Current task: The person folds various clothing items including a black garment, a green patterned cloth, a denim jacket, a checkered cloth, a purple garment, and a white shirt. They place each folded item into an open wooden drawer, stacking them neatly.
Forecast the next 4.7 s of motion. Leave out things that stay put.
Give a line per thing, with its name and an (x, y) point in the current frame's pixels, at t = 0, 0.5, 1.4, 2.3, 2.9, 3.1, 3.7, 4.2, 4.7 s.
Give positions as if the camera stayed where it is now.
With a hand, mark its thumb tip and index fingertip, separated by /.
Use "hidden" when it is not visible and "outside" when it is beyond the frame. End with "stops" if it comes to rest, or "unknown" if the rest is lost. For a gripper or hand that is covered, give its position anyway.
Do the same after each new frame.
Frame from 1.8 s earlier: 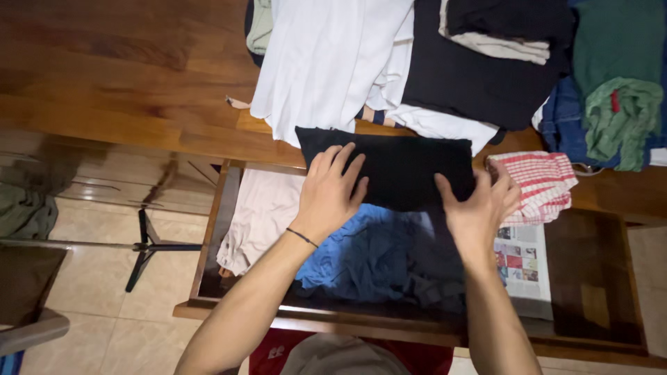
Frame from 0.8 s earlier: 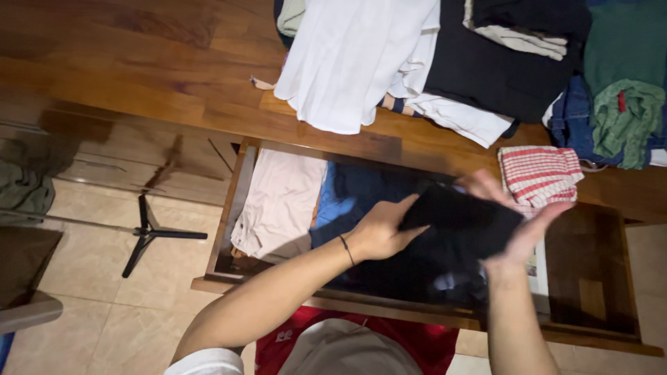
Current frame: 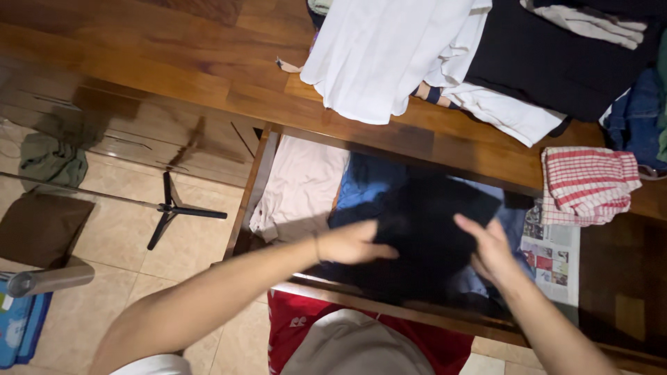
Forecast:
folded black garment: (422, 237) (320, 192) (298, 190) (298, 202) (311, 174) (315, 168) (294, 175) stops
green garment with patterned part: (662, 94) (662, 94) (662, 94) (662, 94) (662, 94) (662, 94) (662, 94) (662, 94) outside
left hand: (392, 255)/(407, 236) (298, 209)/(301, 177) (320, 242)/(323, 235) (303, 171)/(299, 146) (308, 196)/(298, 159) (312, 199)/(302, 165) (425, 191)/(423, 179) outside outside
right hand: (459, 217)/(456, 201) (350, 152)/(354, 138) (332, 161)/(338, 158) (290, 214)/(309, 156) (297, 248)/(281, 223) (308, 246)/(296, 224) (459, 190)/(478, 155) outside outside

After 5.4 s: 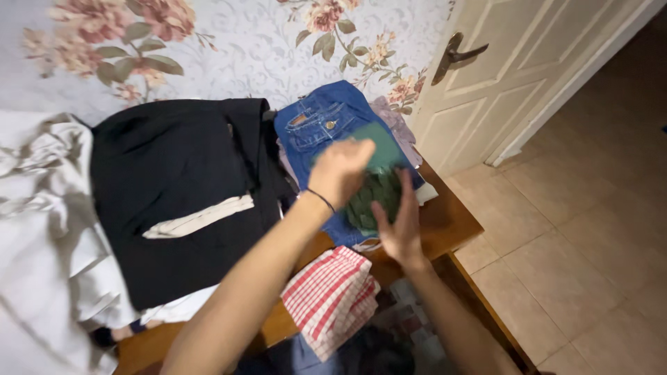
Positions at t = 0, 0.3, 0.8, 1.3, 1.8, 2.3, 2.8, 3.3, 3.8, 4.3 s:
green garment with patterned part: (373, 172) (413, 213) outside outside outside outside outside outside outside outside
left hand: (359, 160)/(365, 153) (402, 228)/(423, 211) (260, 351)/(270, 335) outside outside outside outside outside outside outside
right hand: (375, 204)/(406, 172) (404, 198)/(423, 176) (366, 364)/(351, 327) outside outside outside outside outside outside outside

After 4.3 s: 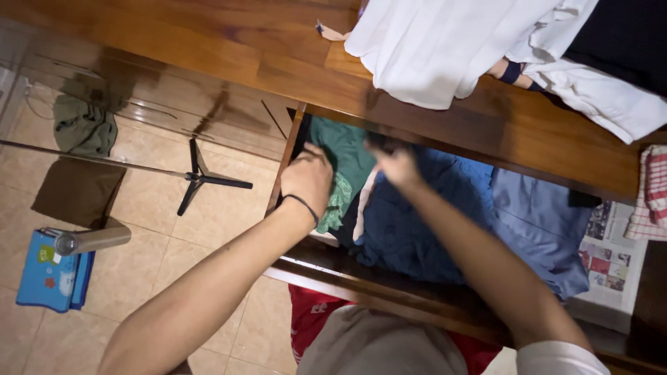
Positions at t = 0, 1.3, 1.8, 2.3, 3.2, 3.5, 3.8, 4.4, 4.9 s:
green garment with patterned part: (341, 169) (336, 177) (316, 178) (317, 181) (319, 177) (321, 175) (321, 175) (321, 171) (324, 170)
left hand: (316, 168)/(307, 138) (334, 150)/(330, 121) (307, 210)/(301, 185) (315, 217)/(319, 187) (304, 231)/(302, 231) (307, 232)/(304, 234) (308, 233)/(304, 234) (305, 230)/(305, 232) (313, 186)/(319, 177)
right hand: (367, 146)/(369, 142) (310, 203)/(314, 171) (334, 165)/(335, 131) (322, 167)/(309, 136) (308, 171)/(308, 169) (324, 159)/(321, 160) (343, 145)/(335, 149) (314, 187)/(311, 179) (334, 185)/(334, 175)

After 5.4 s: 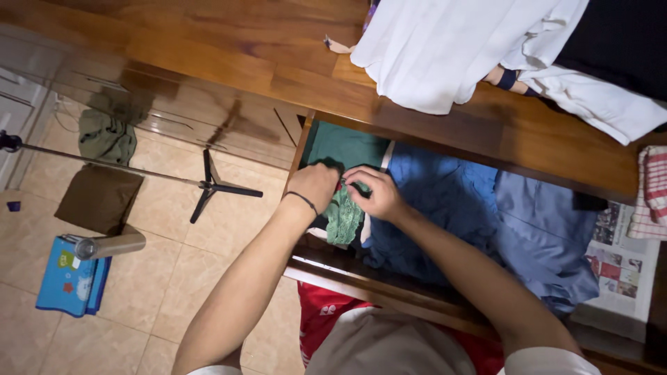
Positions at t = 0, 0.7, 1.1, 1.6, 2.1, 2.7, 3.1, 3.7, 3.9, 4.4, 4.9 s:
green garment with patterned part: (344, 175) (343, 171) (338, 182) (338, 181) (336, 182) (333, 179) (331, 171) (322, 170) (322, 169) (332, 171) (329, 170)
left hand: (329, 182)/(329, 182) (333, 162)/(333, 160) (334, 155)/(334, 155) (335, 156)/(335, 158) (333, 160)/(333, 161) (324, 182)/(328, 175) (320, 211)/(320, 194) (327, 208)/(336, 185) (325, 208)/(336, 187) (330, 216)/(337, 190) (317, 213)/(334, 193)
right hand: (348, 189)/(349, 183) (349, 205)/(340, 195) (352, 177)/(349, 168) (349, 158)/(344, 159) (349, 160)/(343, 162) (354, 167)/(350, 162) (320, 194)/(321, 155) (343, 162)/(334, 140) (323, 155)/(313, 121) (331, 136)/(334, 106) (344, 134)/(352, 107)

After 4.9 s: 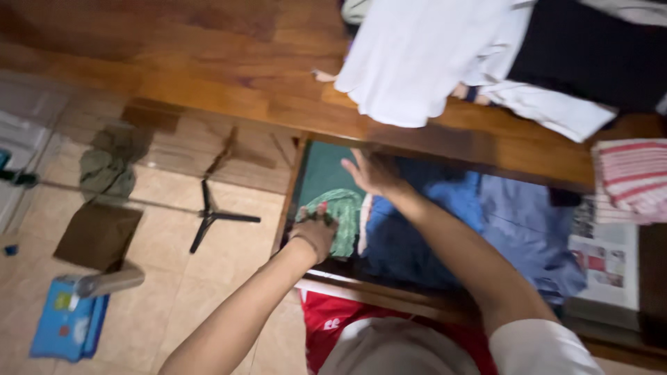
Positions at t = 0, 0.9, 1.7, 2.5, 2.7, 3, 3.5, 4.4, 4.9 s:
green garment with patterned part: (331, 198) (350, 201) stops
red and white checkered cloth: (632, 180) (632, 180) (632, 180) (632, 180) (632, 180) (632, 180) (632, 180) (635, 186) (665, 198)
left hand: (322, 239)/(337, 218) (443, 218)/(447, 225) (500, 225)/(498, 251) (484, 276)/(484, 242) (485, 304)/(488, 232) (487, 284)/(497, 237) (500, 221)/(506, 228) (631, 218)/(653, 191) outside
right hand: (343, 163)/(348, 138) (511, 241)/(505, 247) (451, 260)/(447, 246) (555, 203)/(504, 199) (515, 196)/(471, 226) (540, 201)/(486, 209) (612, 201)/(606, 213) outside outside

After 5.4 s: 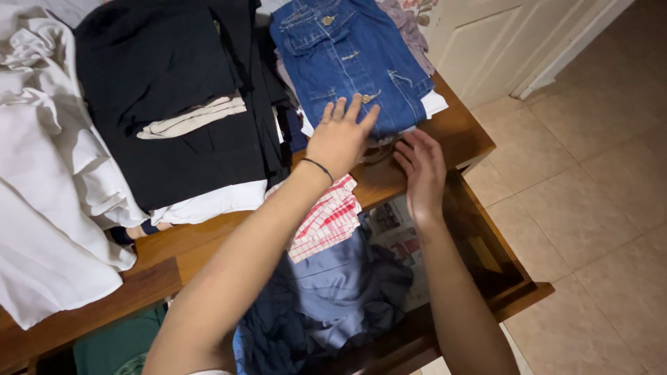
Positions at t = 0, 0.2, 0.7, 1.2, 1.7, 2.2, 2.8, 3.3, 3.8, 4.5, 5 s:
folded denim jacket: (349, 65) (353, 60) (307, 15) (437, 216) (396, 328) (291, 374) outside (224, 304) (208, 259) (176, 265) (116, 289)
red and white checkered cloth: (325, 219) (325, 219) (325, 219) (325, 219) (325, 219) (325, 219) (325, 219) (325, 219) (325, 219) (325, 219) (340, 256)
left hand: (363, 139)/(375, 106) (366, 126)/(366, 97) outside (420, 308)/(438, 296) outside/(331, 360) (254, 358)/(252, 329) outside/(203, 352) (225, 323)/(235, 294) (240, 282)/(251, 272) (176, 320)/(201, 290) (101, 349)/(112, 305)
right hand: (420, 145)/(415, 131) (422, 145)/(415, 133) (442, 141)/(416, 125) (485, 172)/(415, 139) (407, 313)/(369, 279) (334, 354)/(329, 304) outside/(315, 321) (235, 261)/(227, 211) (169, 303)/(154, 250) (297, 270)/(312, 227) (352, 271)/(332, 254)

